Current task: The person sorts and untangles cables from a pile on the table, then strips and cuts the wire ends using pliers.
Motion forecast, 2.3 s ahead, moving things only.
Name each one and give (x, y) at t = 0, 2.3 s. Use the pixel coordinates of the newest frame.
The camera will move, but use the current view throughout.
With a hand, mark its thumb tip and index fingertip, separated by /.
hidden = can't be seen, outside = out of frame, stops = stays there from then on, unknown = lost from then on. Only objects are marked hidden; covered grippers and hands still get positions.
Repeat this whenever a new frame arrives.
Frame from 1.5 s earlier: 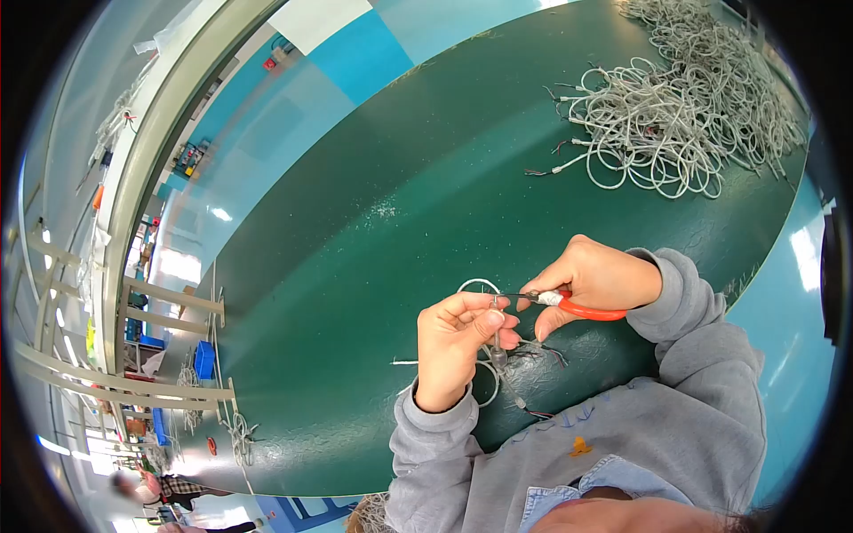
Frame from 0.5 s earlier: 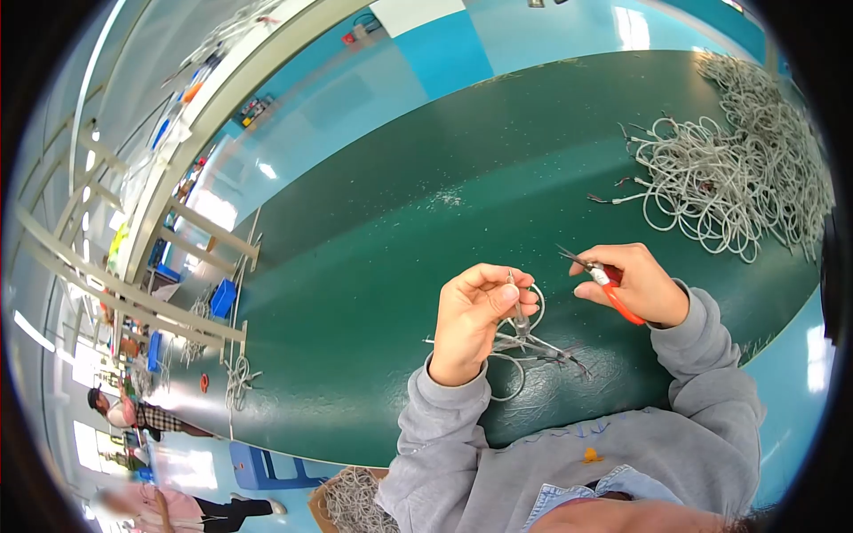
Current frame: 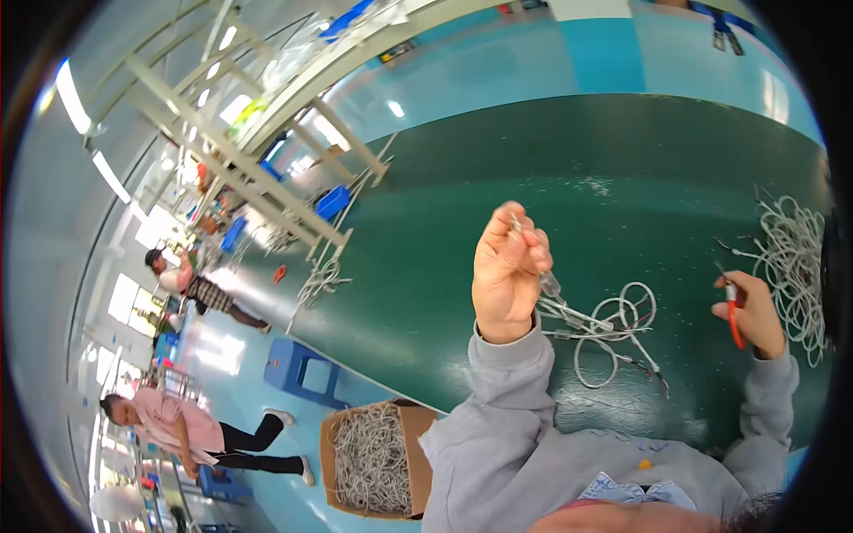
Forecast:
grey cable with connector: (553, 290) (498, 364)
left hand: (512, 234)/(518, 218) (392, 316)/(384, 305)
right hand: (721, 315)/(726, 288) outside

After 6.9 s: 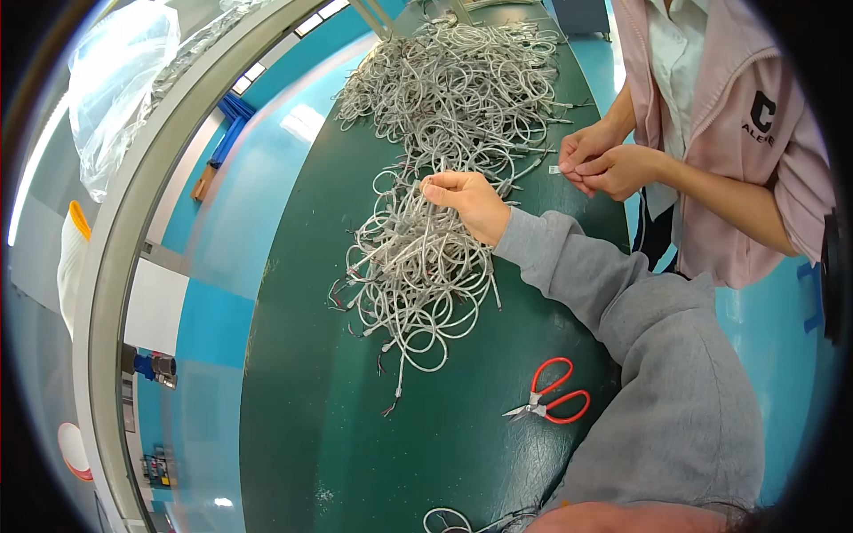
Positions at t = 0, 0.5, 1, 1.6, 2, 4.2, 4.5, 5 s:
small bunch of grey cables: hidden hidden (443, 251) (422, 279) (421, 281) (445, 256) stops

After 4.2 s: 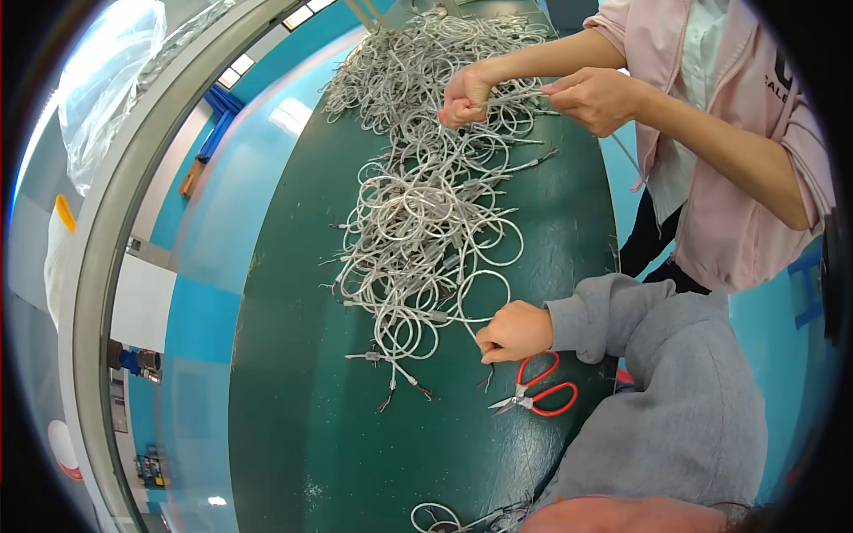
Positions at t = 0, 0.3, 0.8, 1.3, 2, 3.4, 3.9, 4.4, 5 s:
small bunch of grey cables: (433, 247) (433, 247) (433, 247) (420, 249) (434, 242) (427, 228) stops

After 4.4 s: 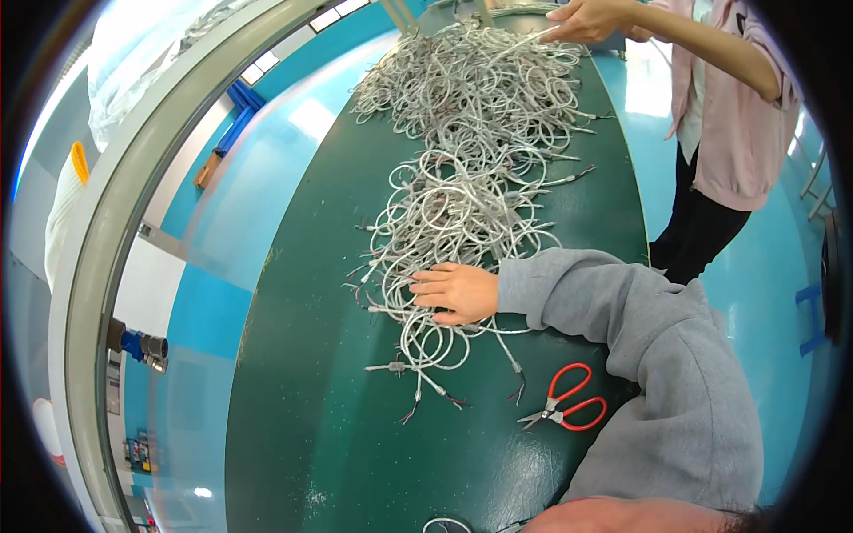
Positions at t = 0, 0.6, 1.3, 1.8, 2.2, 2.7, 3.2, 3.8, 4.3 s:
red-handled scissors: (564, 404) (564, 404) (564, 404) (564, 404) (564, 404) (564, 404) (562, 406) outside outside
left hand: outside outside/(412, 522) (404, 483)/(412, 470) (393, 485)/(401, 470) (383, 500)/(390, 485) outside outside outside outside
right hand: (440, 318)/(421, 301) (439, 318)/(419, 302) (438, 319)/(420, 303) (438, 319)/(419, 304) (438, 320)/(419, 304) (535, 402)/(518, 394) (570, 411)/(547, 408) outside outside

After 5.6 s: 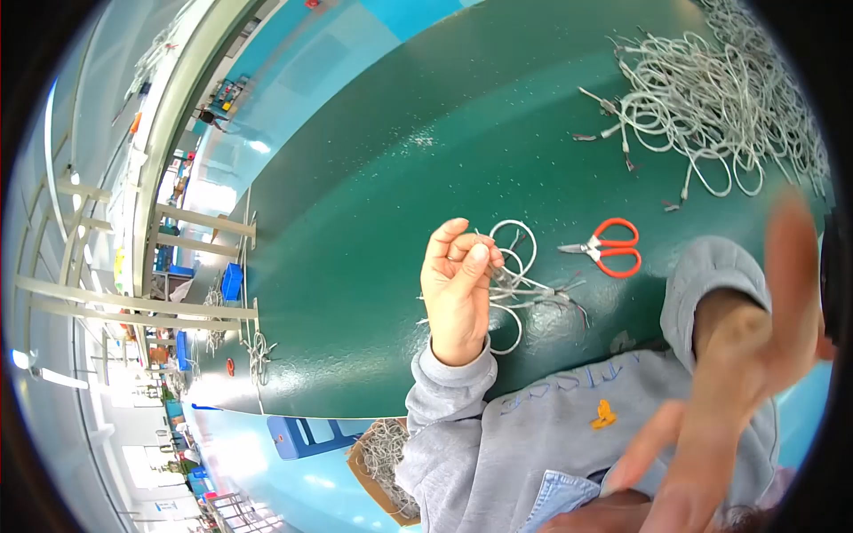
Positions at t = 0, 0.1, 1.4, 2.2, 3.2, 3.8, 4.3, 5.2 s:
red-handled scissors: (602, 248) (602, 248) (554, 189) (564, 190) (548, 223) stops
grey cable with connector: (510, 280) (513, 278) (522, 269) (526, 271) (508, 264) (505, 270) (505, 263) (506, 260)
left hand: (476, 253)/(459, 226) (479, 252)/(463, 224) (523, 237)/(501, 220) (520, 236)/(490, 210) (479, 225)/(482, 208) (488, 229)/(482, 212) stops

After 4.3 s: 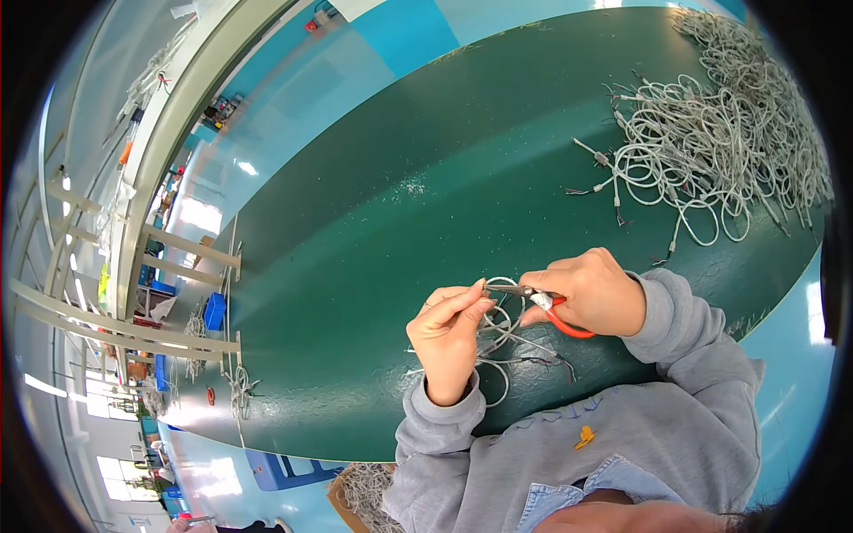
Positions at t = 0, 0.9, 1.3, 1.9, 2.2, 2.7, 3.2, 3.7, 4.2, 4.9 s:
red-handled scissors: (544, 301) (540, 303) (539, 301) (537, 309) (545, 309) (535, 302) (541, 309) (536, 305) (534, 296) (578, 231)
grey cable with connector: (498, 333) (500, 331) (499, 334) (499, 335) (500, 335) (499, 340) (500, 341) (500, 338) (505, 345) (501, 355)
right hand: (530, 326)/(530, 289) (525, 314)/(532, 284) (528, 312)/(530, 280) (523, 317)/(531, 294) (521, 338)/(528, 326) (522, 307)/(527, 284) (520, 330)/(517, 312) (522, 310)/(524, 290) (539, 294)/(524, 277) (547, 235)/(542, 247)

